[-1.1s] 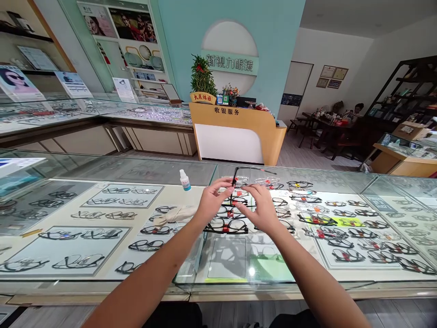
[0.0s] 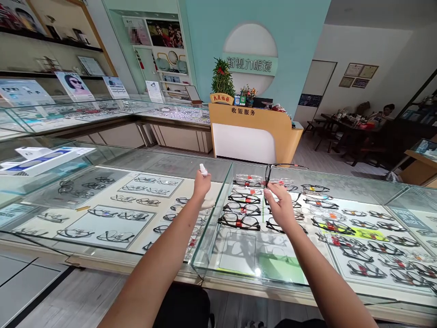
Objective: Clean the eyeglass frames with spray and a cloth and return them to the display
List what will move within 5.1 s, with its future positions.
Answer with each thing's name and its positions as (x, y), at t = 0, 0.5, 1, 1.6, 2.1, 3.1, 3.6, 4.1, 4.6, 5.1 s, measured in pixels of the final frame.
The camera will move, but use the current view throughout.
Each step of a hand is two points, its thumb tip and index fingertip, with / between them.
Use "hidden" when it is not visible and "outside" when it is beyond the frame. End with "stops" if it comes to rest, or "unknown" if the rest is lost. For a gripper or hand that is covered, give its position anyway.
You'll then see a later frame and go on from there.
black-framed eyeglasses: (268, 182) (274, 179) (253, 189) (263, 184) (266, 183) (266, 184) (265, 186) (269, 183) stops
small spray bottle with blue liquid: hidden (225, 180) (236, 189) (245, 196) (222, 172) (199, 176) stops
beige cleaning cloth: (207, 204) (207, 204) (207, 204) (207, 204) (207, 204) (207, 204) (201, 211) (221, 193) (254, 190) (243, 193)
right hand: (266, 191)/(260, 185) (275, 184)/(267, 180) (259, 195)/(247, 195) (267, 188)/(255, 185) (270, 186)/(258, 184) stops

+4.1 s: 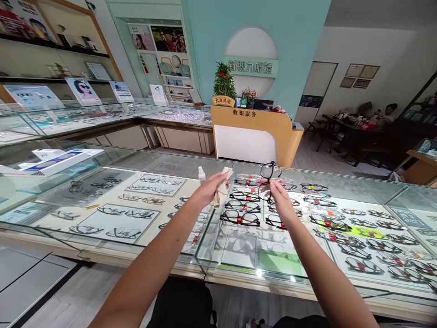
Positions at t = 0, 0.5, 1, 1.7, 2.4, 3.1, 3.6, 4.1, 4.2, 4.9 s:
black-framed eyeglasses: (267, 180) (267, 179) (265, 180) (257, 187) (254, 187) (253, 188) (253, 189) stops
beige cleaning cloth: (223, 187) (253, 183) (243, 186) (244, 179) (249, 174) (253, 177) (253, 178) (249, 181) stops
left hand: (228, 174)/(229, 177) (249, 176)/(250, 179) (240, 173)/(244, 178) (241, 174)/(236, 178) (245, 176)/(248, 180) (248, 177)/(249, 184) (253, 184)/(253, 180) (249, 179)/(248, 186) stops
right hand: (271, 182)/(260, 181) (272, 182)/(261, 181) (270, 183)/(259, 183) (260, 189)/(251, 191) (256, 191)/(248, 194) (256, 192)/(246, 197) (255, 193)/(245, 197) (250, 197)/(240, 204) (252, 196)/(241, 203) (253, 194)/(244, 202)

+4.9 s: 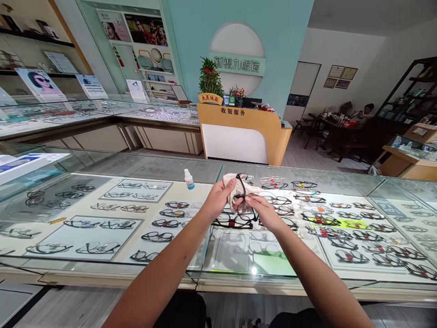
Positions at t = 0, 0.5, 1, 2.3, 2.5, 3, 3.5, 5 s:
black-framed eyeglasses: (244, 195) (243, 197) (244, 197) (258, 183) (255, 185) (251, 186) (255, 185) (256, 184)
beige cleaning cloth: (236, 188) (236, 189) (236, 190) (246, 202) stops
left hand: (237, 180)/(239, 189) (239, 181)/(239, 188) (242, 184)/(240, 188) (247, 189)/(250, 197) (250, 190)/(255, 193) (252, 193)/(251, 191) (256, 203)/(255, 191) (255, 196)/(255, 188)
right hand: (244, 197)/(235, 206) (242, 199)/(234, 207) (243, 199)/(234, 208) (262, 185)/(251, 186) (258, 186)/(248, 188) (253, 190)/(243, 192) (256, 187)/(247, 189) (257, 186)/(247, 184)

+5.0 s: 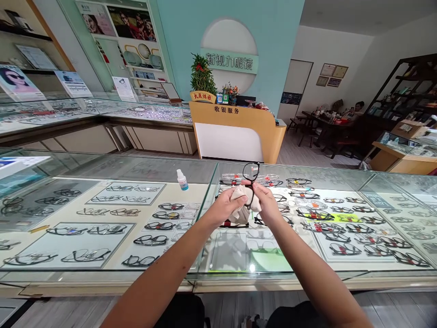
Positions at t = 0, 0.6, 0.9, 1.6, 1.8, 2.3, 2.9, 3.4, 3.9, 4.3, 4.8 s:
black-framed eyeglasses: (251, 183) (254, 181) (258, 178) (258, 179) (253, 183) (248, 184) (247, 184) (258, 178) (258, 181) (257, 191) (259, 195)
beige cleaning cloth: (241, 204) (241, 205) (238, 201) (240, 207) (242, 206) (239, 206) (239, 207) (227, 187) (173, 202) (174, 208) (174, 208)
left hand: (249, 195)/(250, 186) (244, 188)/(247, 190) (239, 184)/(244, 188) (241, 187)/(251, 194) (243, 189)/(252, 197) (246, 189)/(246, 193) (252, 197)/(248, 193) (228, 177)/(230, 184) (202, 187)/(201, 188) (226, 183)/(220, 165) (251, 201)/(244, 175)
right hand: (252, 184)/(242, 183) (258, 181)/(248, 181) (263, 178)/(254, 178) (262, 180)/(251, 180) (256, 183)/(245, 185) (251, 186)/(240, 186) (250, 185)/(240, 186) (261, 180)/(250, 180) (263, 180)/(254, 186) (259, 187)/(252, 201) (260, 190)/(254, 205)

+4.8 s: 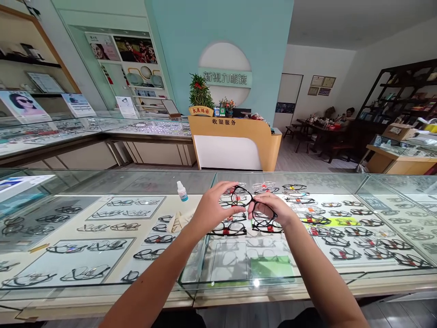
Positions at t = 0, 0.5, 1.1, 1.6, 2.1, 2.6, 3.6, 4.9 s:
black-framed eyeglasses: (253, 201) (237, 143) (240, 147) (240, 147) (239, 147) (242, 147) stops
left hand: (246, 208)/(239, 184) (234, 153)/(207, 132) (237, 160)/(210, 135) (236, 159)/(210, 135) (238, 161)/(211, 135) (236, 159)/(212, 135) (238, 159)/(211, 139) (238, 159)/(217, 140)
right hand: (253, 196)/(249, 211) (263, 160)/(276, 136) (249, 159)/(269, 134) (249, 158)/(267, 133) (247, 159)/(267, 134) (248, 157)/(271, 134) (246, 158)/(263, 142) (273, 143)/(269, 145)

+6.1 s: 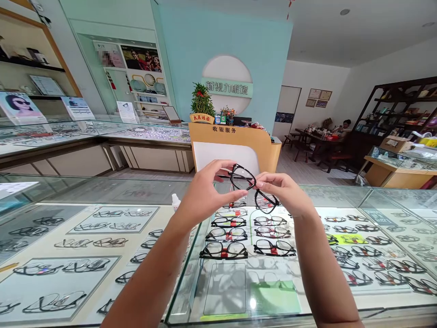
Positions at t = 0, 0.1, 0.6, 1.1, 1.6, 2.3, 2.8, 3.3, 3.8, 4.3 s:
black-framed eyeglasses: (254, 187) (254, 187) (251, 185) (248, 171) (258, 186) (282, 204) (279, 205) (278, 201) (278, 200) hidden
left hand: (247, 192)/(237, 166) (247, 191)/(237, 166) (245, 188)/(236, 162) (250, 176)/(251, 180) (261, 187)/(257, 190) (277, 209)/(275, 208) (274, 212)/(271, 211) (272, 204)/(271, 202) (272, 200)/(272, 200) (257, 196)/(252, 198)
right hand: (256, 183)/(254, 191) (255, 184)/(254, 191) (254, 182)/(252, 187) (250, 178)/(247, 175) (274, 191)/(272, 195) (301, 191)/(307, 206) (296, 191)/(304, 206) (296, 191)/(303, 206) (296, 191)/(302, 206) (288, 194)/(296, 209)

